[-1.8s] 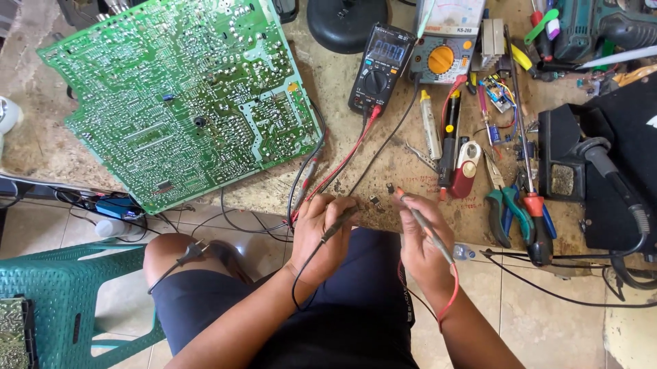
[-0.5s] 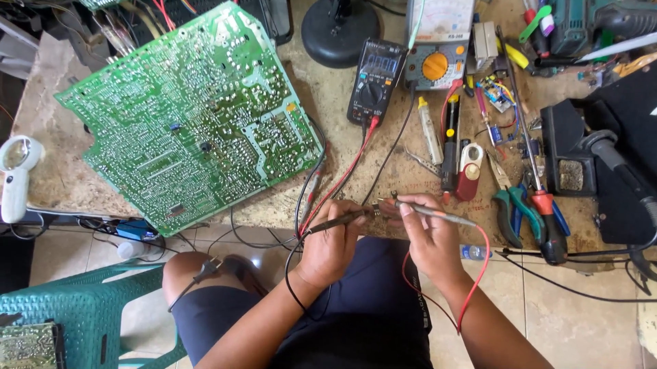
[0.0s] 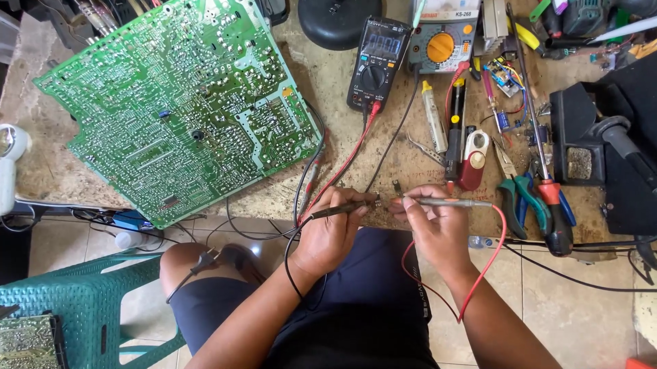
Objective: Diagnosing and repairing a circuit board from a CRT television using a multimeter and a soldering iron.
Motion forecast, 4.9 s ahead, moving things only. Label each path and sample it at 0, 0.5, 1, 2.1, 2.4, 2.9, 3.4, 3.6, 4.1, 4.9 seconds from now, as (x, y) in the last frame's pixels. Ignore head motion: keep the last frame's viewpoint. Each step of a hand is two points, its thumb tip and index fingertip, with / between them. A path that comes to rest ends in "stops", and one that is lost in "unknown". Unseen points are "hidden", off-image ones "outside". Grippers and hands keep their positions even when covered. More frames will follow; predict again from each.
black multimeter probe: (339, 210) (339, 206) (333, 200) (350, 192) stops
left hand: (372, 206)/(364, 201) (368, 203)/(361, 197) (363, 196)/(356, 189) (381, 191)/(372, 186) stops

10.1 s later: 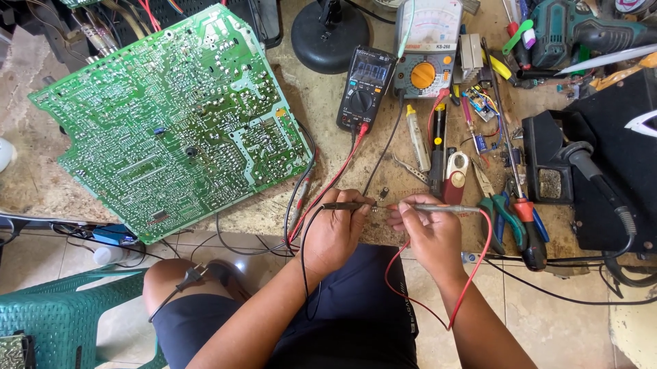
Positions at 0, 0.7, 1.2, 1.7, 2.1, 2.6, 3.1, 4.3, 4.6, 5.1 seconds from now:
gray multimeter probe with red lead: (438, 208) (438, 209) (436, 208) (437, 208) (437, 209) (440, 212) (426, 234) (421, 240) stops
right hand: (399, 210)/(397, 205) (400, 208)/(398, 206) (398, 208)/(396, 206) (398, 209)/(397, 206) (398, 209)/(396, 206) (400, 212)/(398, 209) (393, 221)/(395, 215) stops

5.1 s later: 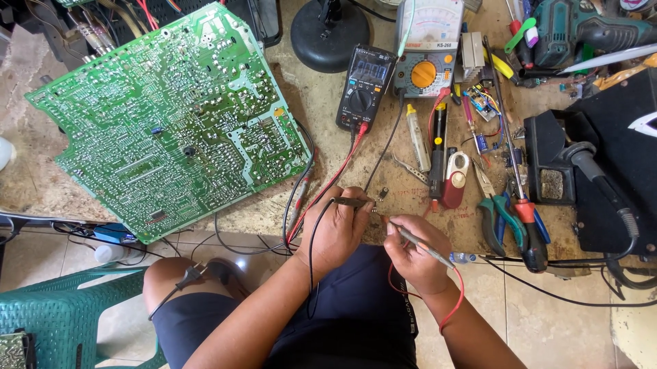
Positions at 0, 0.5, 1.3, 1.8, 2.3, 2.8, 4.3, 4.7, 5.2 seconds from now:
black multimeter probe: (351, 202) (351, 202) (350, 201) (350, 201) (350, 201) (349, 202) (345, 199) (352, 188) (353, 186)
gray multimeter probe with red lead: (418, 242) (417, 242) (417, 243) (418, 242) (421, 243) (421, 243) (433, 241) (433, 221) (446, 213)
left hand: (372, 204)/(363, 197) (372, 203)/(363, 196) (372, 202)/(363, 196) (371, 203)/(363, 197) (372, 203)/(364, 197) (373, 204)/(364, 197) (372, 202)/(366, 194) (379, 192)/(371, 185) (383, 189)/(375, 182)
right hand: (391, 222)/(391, 220) (389, 222)/(391, 221) (389, 223)/(390, 221) (390, 223)/(391, 221) (394, 224)/(395, 222) (394, 223)/(394, 222) (402, 224)/(400, 216) (410, 208)/(408, 203) (409, 206)/(410, 200)

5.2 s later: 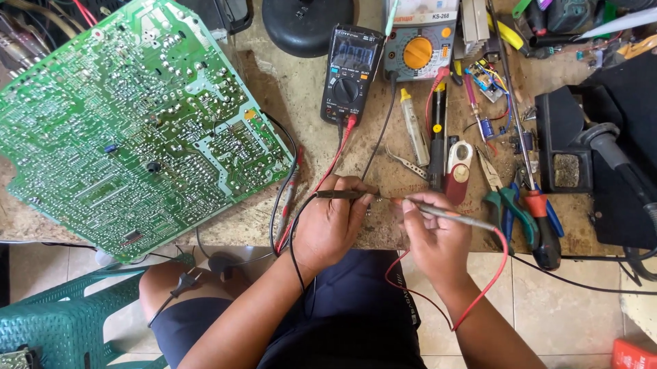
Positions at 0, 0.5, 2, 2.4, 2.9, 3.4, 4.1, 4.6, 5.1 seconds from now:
black multimeter probe: (342, 195) (344, 194) (351, 193) stops
gray multimeter probe with red lead: (448, 215) (448, 213) (435, 230) (436, 229) (430, 242) stops
right hand: (407, 209)/(407, 201) (408, 207)/(407, 200) (400, 216)/(400, 210) stops

